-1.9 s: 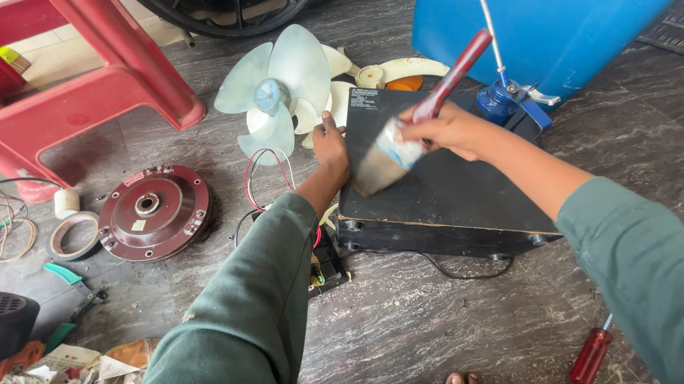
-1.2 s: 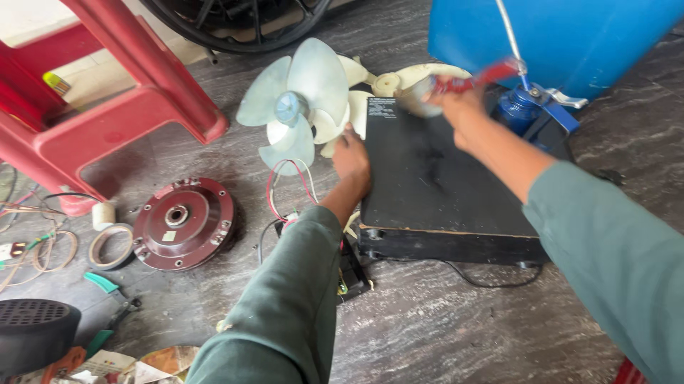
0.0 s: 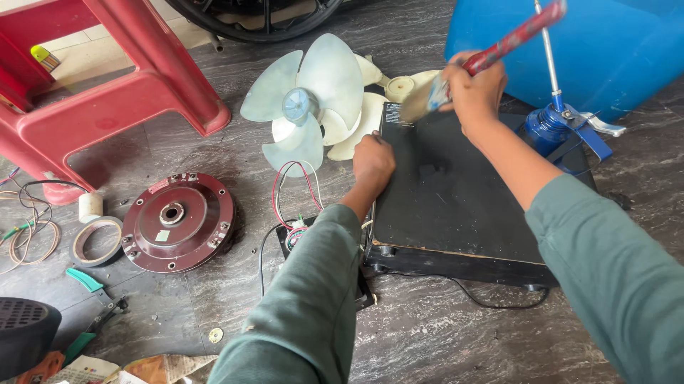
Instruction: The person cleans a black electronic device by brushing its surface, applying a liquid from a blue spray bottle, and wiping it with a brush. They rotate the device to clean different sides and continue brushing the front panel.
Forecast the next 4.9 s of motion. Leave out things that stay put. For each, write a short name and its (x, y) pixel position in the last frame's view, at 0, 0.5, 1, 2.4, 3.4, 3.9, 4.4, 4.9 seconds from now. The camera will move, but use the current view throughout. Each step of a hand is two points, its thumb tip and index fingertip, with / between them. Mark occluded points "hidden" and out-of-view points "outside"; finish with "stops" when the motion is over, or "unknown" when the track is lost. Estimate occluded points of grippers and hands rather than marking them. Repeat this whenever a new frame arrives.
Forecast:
red-handled paintbrush: (472, 67) (464, 75) (465, 104) (469, 155) (454, 185) (479, 160) (497, 127) (449, 146)
left hand: (378, 130)/(378, 146) (373, 136)/(375, 148) (352, 132)/(357, 153) (388, 121)/(384, 144) (389, 129)/(371, 146) (388, 131)/(368, 145) (380, 127)/(367, 144) (358, 128)/(371, 155)
right hand: (441, 76)/(446, 67) (443, 85)/(442, 75) (450, 108)/(445, 101) (446, 191)/(426, 172) (442, 219)/(419, 203) (450, 179)/(438, 153) (473, 132)/(470, 112) (433, 153)/(425, 135)

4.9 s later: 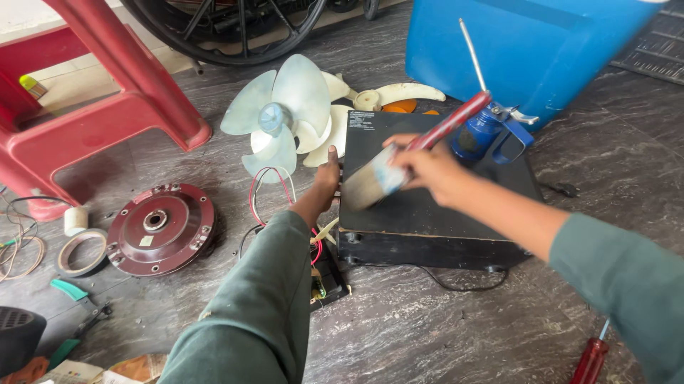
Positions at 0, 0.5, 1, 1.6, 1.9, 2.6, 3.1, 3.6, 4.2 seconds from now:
red-handled paintbrush: (413, 153) (400, 177) (418, 198) (417, 190) (382, 167) (379, 158) (381, 156) (383, 154) (391, 145)
blue oil can with long spout: (481, 131) (481, 131) (481, 131) (478, 128) (477, 127) (525, 94) (523, 128) (529, 157) (544, 192)
left hand: (333, 143)/(348, 167) (332, 130)/(349, 156) (369, 136)/(359, 128) (434, 194)/(423, 147) (403, 171)/(384, 135) (390, 166)/(370, 137) (390, 166)/(370, 136) (389, 164)/(370, 137) (400, 158)/(379, 131)
right hand: (398, 160)/(391, 144) (383, 199)/(364, 173) (429, 189)/(408, 154) (509, 129)/(503, 145) (489, 135)/(492, 147) (513, 156)/(514, 159) (504, 170)/(501, 159) (513, 132)/(513, 138) (540, 130)/(560, 159)

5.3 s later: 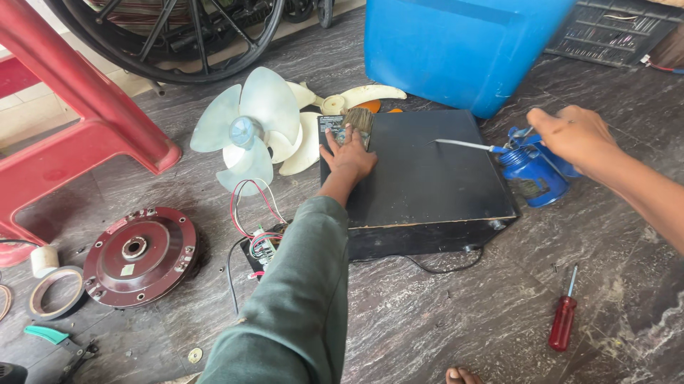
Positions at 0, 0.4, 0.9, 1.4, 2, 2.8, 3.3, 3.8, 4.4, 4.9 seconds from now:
red-handled paintbrush: (356, 134) (355, 136) (353, 142) (373, 148) (373, 144) (375, 158) (377, 156) (380, 159) (381, 163) (381, 165)
blue oil can with long spout: (531, 173) (514, 190) (514, 215) (538, 224) (540, 255) (599, 235) (575, 225) (512, 178) (504, 175) (616, 204)
left hand: (373, 157)/(355, 129) (361, 163)/(347, 129) (359, 159)/(340, 126) (373, 159)/(362, 129) (373, 159)/(365, 130) (383, 174)/(371, 158) (383, 170)/(374, 162) (384, 174)/(384, 151) (387, 177)/(386, 156) (389, 177)/(387, 160)
right hand: (534, 116)/(551, 150) (519, 131)/(536, 160) (529, 158)/(540, 189) (546, 173)/(559, 201) (544, 185)/(555, 211) (591, 176)/(601, 199) (570, 160)/(582, 188) (508, 109)/(525, 130) (509, 119)/(516, 134) (622, 137)/(646, 168)

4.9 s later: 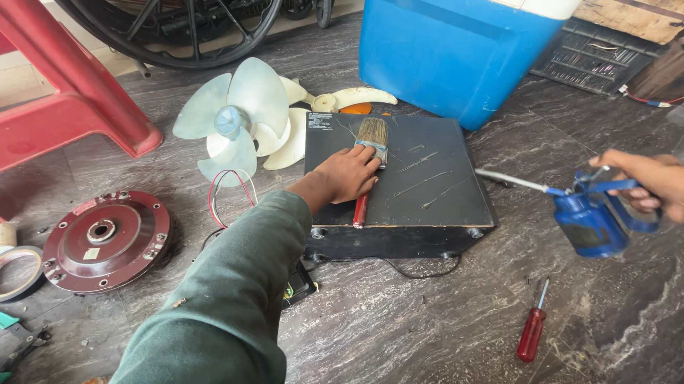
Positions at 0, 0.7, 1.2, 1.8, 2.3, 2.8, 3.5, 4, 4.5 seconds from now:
red-handled paintbrush: (368, 169) (353, 157) (327, 145) (345, 145) (411, 129) (423, 125) (390, 119) (381, 124) (415, 136)
blue oil can with long spout: (588, 222) (519, 216) (523, 243) (514, 249) stops
left hand: (375, 182)/(374, 164) (358, 169)/(341, 163) (337, 152)/(318, 156) (355, 153)/(335, 152) (410, 117)/(402, 126) (311, 148)/(277, 149) (319, 148)/(299, 158) (308, 144)/(293, 141) (297, 145)/(300, 165)
right hand: (597, 161)/(616, 192) (534, 196)/(525, 212) (525, 249)/(526, 251) (534, 253)/(562, 220) (403, 147)/(395, 104) (409, 123)/(407, 123) (384, 121)/(384, 122) (373, 121)/(378, 128) (401, 135)/(403, 134)

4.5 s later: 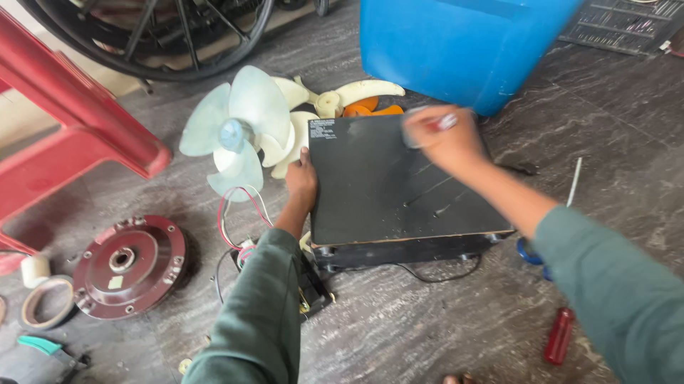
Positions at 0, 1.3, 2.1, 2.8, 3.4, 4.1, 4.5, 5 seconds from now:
red-handled paintbrush: (425, 126) (398, 176) (462, 129) (479, 138) (453, 139) (403, 240) (479, 160) (437, 180)
left hand: (304, 143)/(310, 162) (299, 151)/(311, 171) (302, 159)/(306, 176) (303, 155)/(307, 174) (307, 154)/(311, 173) (303, 151)/(304, 168) (308, 154)/(310, 171) (309, 156)/(313, 171)
right hand: (410, 126)/(412, 124) (400, 186)/(392, 182) (454, 114)/(450, 115) (469, 143)/(465, 137) (441, 151)/(437, 148) (399, 266)/(401, 262) (470, 162)/(464, 161) (433, 185)/(423, 188)

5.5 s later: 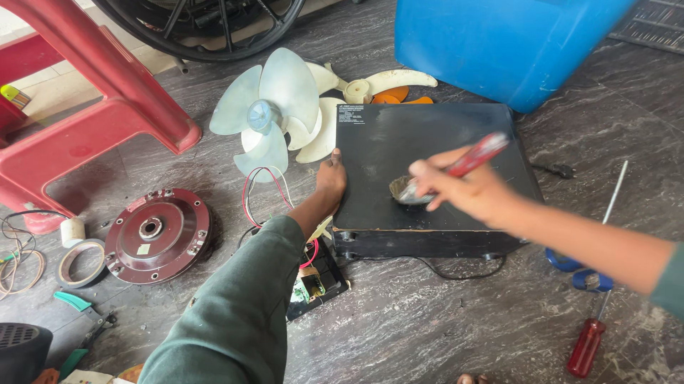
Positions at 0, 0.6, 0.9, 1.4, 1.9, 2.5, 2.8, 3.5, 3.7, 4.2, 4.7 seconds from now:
red-handled paintbrush: (445, 175) (485, 180) (511, 170) (479, 200) (449, 231) (467, 232) (468, 206) (529, 217) (589, 203) (504, 242) (449, 258)
left hand: (335, 147)/(337, 163) (339, 141)/(339, 162) (339, 142)/(339, 161) (338, 142)/(336, 160) (333, 144)/(339, 157) (332, 142)/(336, 159) (331, 141)/(336, 154) (342, 143)/(339, 163) (344, 141)/(337, 159) (349, 135)/(340, 156) (344, 133)/(336, 155)
right hand: (424, 163)/(422, 184) (472, 179)/(462, 180) (508, 167)/(494, 168) (473, 198)/(463, 202) (444, 239)/(433, 242) (462, 245)/(454, 249) (453, 214)/(445, 214) (511, 217)/(499, 220) (584, 189)/(565, 195) (488, 237)/(482, 244) (420, 277)/(419, 255)

